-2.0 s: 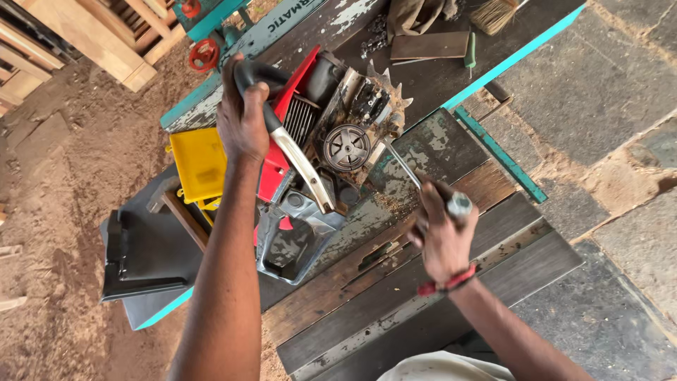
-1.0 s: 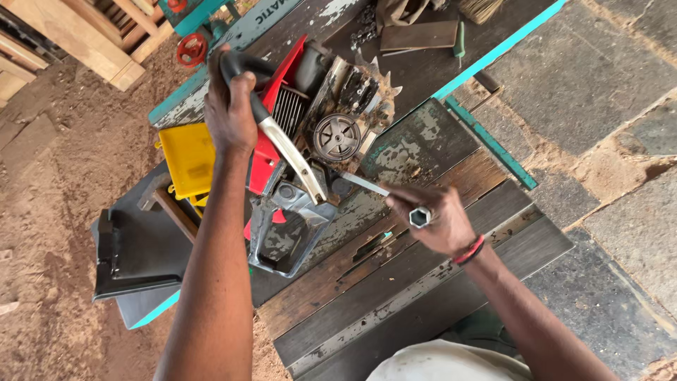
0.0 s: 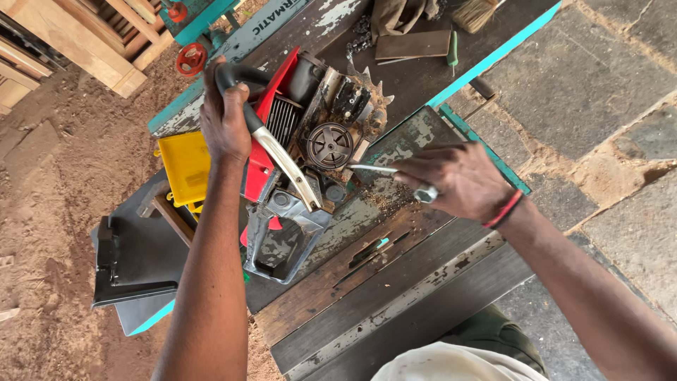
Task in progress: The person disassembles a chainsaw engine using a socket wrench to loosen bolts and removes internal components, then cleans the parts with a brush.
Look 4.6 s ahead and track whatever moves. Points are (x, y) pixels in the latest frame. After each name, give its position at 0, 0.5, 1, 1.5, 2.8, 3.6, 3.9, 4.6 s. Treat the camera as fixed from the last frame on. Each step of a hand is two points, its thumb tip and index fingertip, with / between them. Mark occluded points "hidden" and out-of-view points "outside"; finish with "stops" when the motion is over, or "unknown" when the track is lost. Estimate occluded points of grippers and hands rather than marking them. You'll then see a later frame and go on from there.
red chainsaw body: (298, 150) (297, 152) (294, 158) (293, 155) (294, 157) (299, 154) (301, 150) (312, 141)
T-shaped socket wrench with flat tip: (400, 171) (385, 166) (399, 159) (391, 145) (385, 157) (389, 159) (386, 148) (389, 157)
left hand: (238, 88)/(217, 56) (237, 90)/(221, 62) (236, 92)/(218, 64) (238, 90)/(216, 60) (237, 95)/(221, 67) (241, 91)/(227, 64) (245, 85)/(229, 56) (255, 94)/(233, 56)
right hand: (407, 174)/(400, 168) (413, 158)/(399, 162) (425, 172)/(400, 158) (409, 160)/(396, 149) (391, 162)/(387, 153) (394, 152)/(387, 156) (391, 145)/(388, 149) (394, 154)/(387, 156)

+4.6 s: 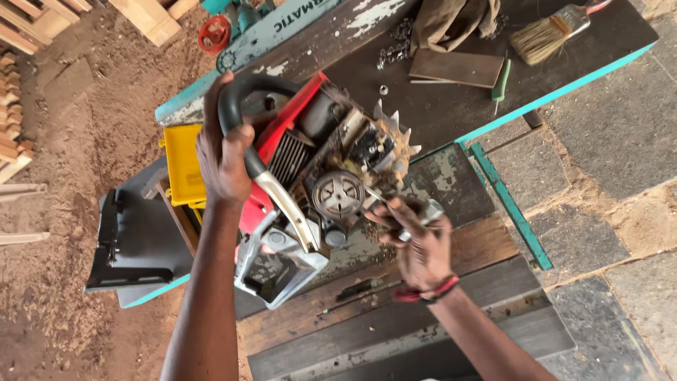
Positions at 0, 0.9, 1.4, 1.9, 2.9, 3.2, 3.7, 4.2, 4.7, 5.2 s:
red chainsaw body: (307, 185) (276, 168) (256, 160) (239, 161) (271, 179) (284, 185) (283, 175) (280, 175) (286, 170) (284, 176)
T-shaped socket wrench with flat tip: (397, 210) (438, 131) (432, 136) (415, 151) (387, 134) (390, 153) (381, 198) (379, 212) (366, 232) (361, 241)
left hand: (243, 129)/(225, 72) (261, 134)/(222, 90) (264, 145)/(238, 97) (264, 149)/(223, 94) (262, 140)/(226, 88) (229, 126)/(208, 76) (210, 115)/(206, 99) (208, 114)/(217, 112) (214, 115)/(213, 106) (221, 117)/(214, 107)
right hand: (402, 208)/(395, 206) (445, 120)/(442, 127) (425, 135)/(436, 142) (422, 156)/(425, 155) (385, 129)/(394, 128) (401, 156)/(398, 154) (391, 209)/(382, 201) (396, 218)/(385, 213) (375, 244)/(370, 232) (367, 247)/(364, 234)

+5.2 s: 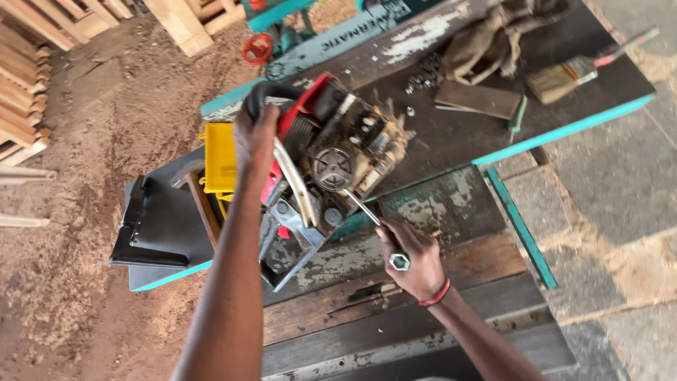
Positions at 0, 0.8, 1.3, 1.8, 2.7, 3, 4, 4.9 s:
T-shaped socket wrench with flat tip: (376, 220) (460, 178) (454, 155) (451, 139) (452, 157) (439, 145) (460, 143) (441, 158)
left hand: (271, 105)/(264, 98) (280, 112)/(257, 88) (282, 116)/(257, 82) (276, 127)/(267, 114) (281, 119)/(256, 87) (287, 125)/(257, 87) (281, 130)/(254, 89) (270, 130)/(264, 116)
right hand: (380, 226)/(378, 214) (471, 188)/(466, 186) (457, 148)/(457, 148) (459, 136)/(460, 146) (456, 159)/(446, 146) (445, 148)/(437, 138) (466, 137)/(463, 138) (451, 158)/(447, 154)

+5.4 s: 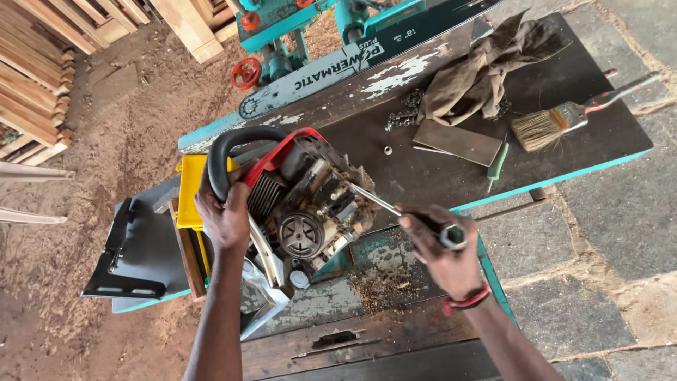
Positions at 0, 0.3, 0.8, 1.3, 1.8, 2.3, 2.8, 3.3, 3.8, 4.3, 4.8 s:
T-shaped socket wrench with flat tip: (402, 215) (403, 213) (410, 203) (399, 205) (428, 222) (410, 196) (419, 196) (425, 199) (411, 208) (430, 194) (444, 218)
left hand: (238, 186)/(233, 155) (246, 191)/(226, 148) (249, 195)/(231, 149) (242, 192)/(234, 165) (243, 189)/(241, 160) (249, 188)/(245, 154) (247, 184)/(229, 141) (249, 180)/(226, 136) (242, 179)/(224, 139) stops
right hand: (404, 219)/(399, 208) (413, 217)/(405, 206) (421, 209)/(414, 206) (409, 215)/(404, 204) (431, 223)/(427, 220) (418, 203)/(413, 199) (425, 196)/(426, 193) (435, 199)/(436, 208) (419, 216)/(417, 208) (434, 206)/(435, 200) (451, 217)/(452, 215)

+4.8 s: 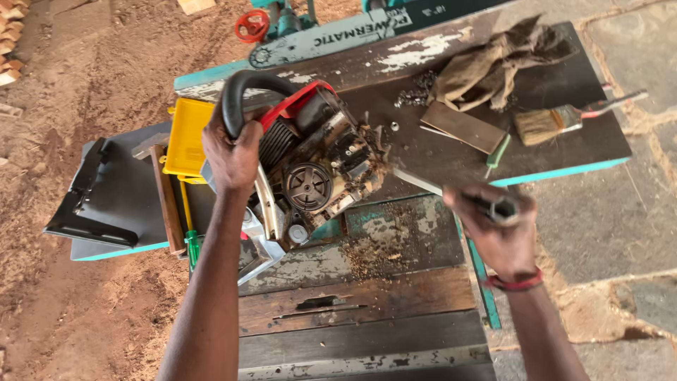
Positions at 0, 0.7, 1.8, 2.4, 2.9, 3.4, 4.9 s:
red chainsaw body: (293, 165) (300, 172) (290, 178) (288, 182) (278, 176) (276, 176) (288, 161)
T-shaped socket wrench with flat tip: (444, 193) (419, 198) (416, 230) (393, 243) (387, 235) (376, 243) (385, 244)
left hand: (251, 124)/(239, 80) (258, 132)/(237, 79) (262, 130)/(240, 81) (269, 106)/(262, 122) (256, 103)/(251, 104) (256, 101)/(251, 118) (261, 78)/(252, 90)
right hand: (452, 192)/(452, 191) (426, 209)/(416, 190) (432, 232)/(413, 219) (392, 262)/(396, 232) (394, 247)/(392, 226) (377, 257)/(377, 234) (389, 266)/(392, 240)

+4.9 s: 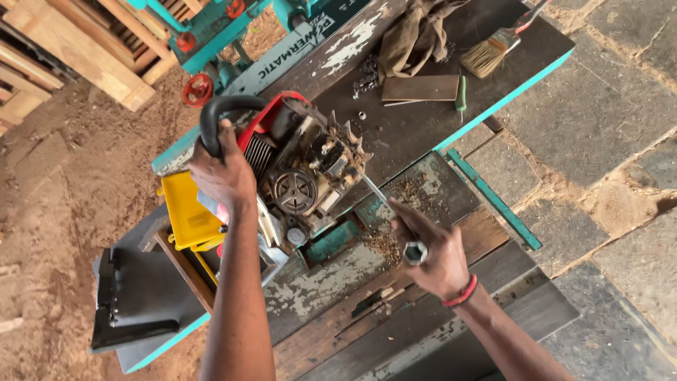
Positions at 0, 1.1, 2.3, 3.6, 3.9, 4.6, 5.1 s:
T-shaped socket wrench with flat tip: (389, 207) (404, 195) (386, 121) (387, 127) (396, 132) stops
right hand: (402, 224)/(394, 200) (414, 201)/(405, 190) (402, 121)/(395, 119) (394, 130)/(393, 122) (405, 130)/(407, 126) stops

